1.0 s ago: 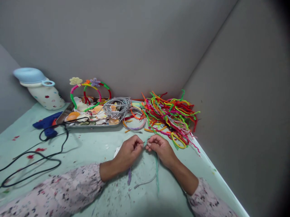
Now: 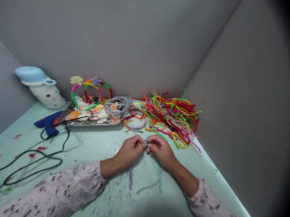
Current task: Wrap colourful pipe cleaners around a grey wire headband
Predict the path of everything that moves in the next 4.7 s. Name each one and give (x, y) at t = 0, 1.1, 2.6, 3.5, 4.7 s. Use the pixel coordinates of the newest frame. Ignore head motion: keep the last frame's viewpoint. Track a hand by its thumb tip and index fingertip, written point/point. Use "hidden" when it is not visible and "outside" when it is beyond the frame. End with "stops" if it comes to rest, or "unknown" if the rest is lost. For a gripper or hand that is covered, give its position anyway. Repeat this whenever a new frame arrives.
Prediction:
mint green pipe cleaner: (159, 169) (161, 124) (166, 135) (162, 129) (168, 145)
right hand: (148, 145)/(148, 142) (155, 141)/(153, 140) (149, 145)/(147, 146) stops

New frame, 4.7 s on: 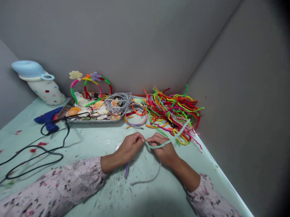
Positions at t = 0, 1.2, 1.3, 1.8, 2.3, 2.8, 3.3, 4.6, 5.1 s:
mint green pipe cleaner: (169, 142) (174, 157) (178, 160) (176, 174) (161, 176) (161, 174) (163, 170) (162, 126) (163, 133)
right hand: (151, 142)/(145, 142) (148, 142)/(148, 145) (148, 142)/(148, 145) (148, 144)/(148, 144) (149, 143)/(149, 146) (147, 144)/(147, 140) (150, 139)/(147, 136) (156, 136)/(153, 131) (151, 138)/(149, 140)

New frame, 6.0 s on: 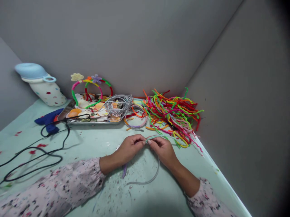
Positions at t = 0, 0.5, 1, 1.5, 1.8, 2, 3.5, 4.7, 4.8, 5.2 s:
mint green pipe cleaner: (162, 136) (163, 135) (164, 134) (164, 134) (164, 136) (164, 137) (166, 141) (175, 168) (176, 170) (176, 182)

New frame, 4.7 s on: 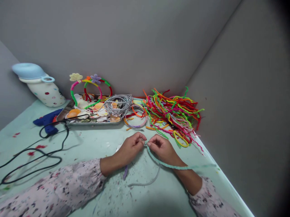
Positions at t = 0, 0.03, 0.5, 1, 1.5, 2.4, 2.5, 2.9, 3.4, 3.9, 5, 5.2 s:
mint green pipe cleaner: (176, 168) (177, 170) (177, 182) (179, 178) (171, 189) (171, 174) (170, 176) (162, 174) (160, 166) (157, 131) (160, 131) (162, 131)
right hand: (149, 143)/(149, 145) (149, 143)/(149, 145) (150, 145)/(146, 144) (150, 147)/(147, 142) (151, 147)/(146, 144) (152, 141)/(147, 137) (152, 141)/(147, 137) (151, 141)/(146, 136) (151, 141)/(147, 133) (153, 141)/(150, 137) (150, 142)/(147, 137) (152, 141)/(149, 132)

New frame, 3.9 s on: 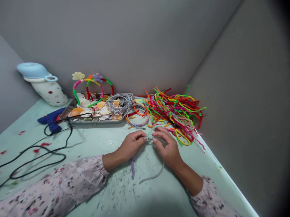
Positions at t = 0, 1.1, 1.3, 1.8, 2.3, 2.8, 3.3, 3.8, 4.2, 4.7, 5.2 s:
mint green pipe cleaner: (159, 129) (162, 130) (164, 130) (164, 131) (164, 132) (165, 133) (165, 135) (166, 137) (168, 138) (172, 143) (174, 149)
right hand: (154, 140)/(152, 136) (152, 140)/(148, 135) (154, 139)/(151, 131) (150, 141)/(149, 141) (151, 141)/(149, 139) (151, 142)/(149, 140) (151, 141)/(149, 140) (152, 142)/(149, 141) (153, 142)/(150, 142) (152, 143)/(150, 144) (152, 138)/(152, 141)

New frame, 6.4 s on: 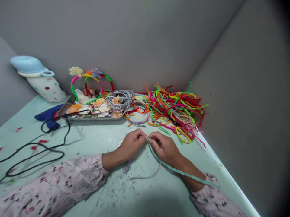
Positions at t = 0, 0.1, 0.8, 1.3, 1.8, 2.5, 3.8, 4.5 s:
mint green pipe cleaner: (179, 171) (178, 172) (175, 180) (176, 179) (182, 171) (168, 172) (166, 132) (158, 136)
right hand: (151, 141)/(149, 139) (151, 141)/(149, 139) (152, 141)/(149, 139) (151, 140)/(150, 140) (151, 139)/(149, 134) (153, 140)/(149, 138) (165, 129)/(163, 123) (153, 134)/(150, 141)

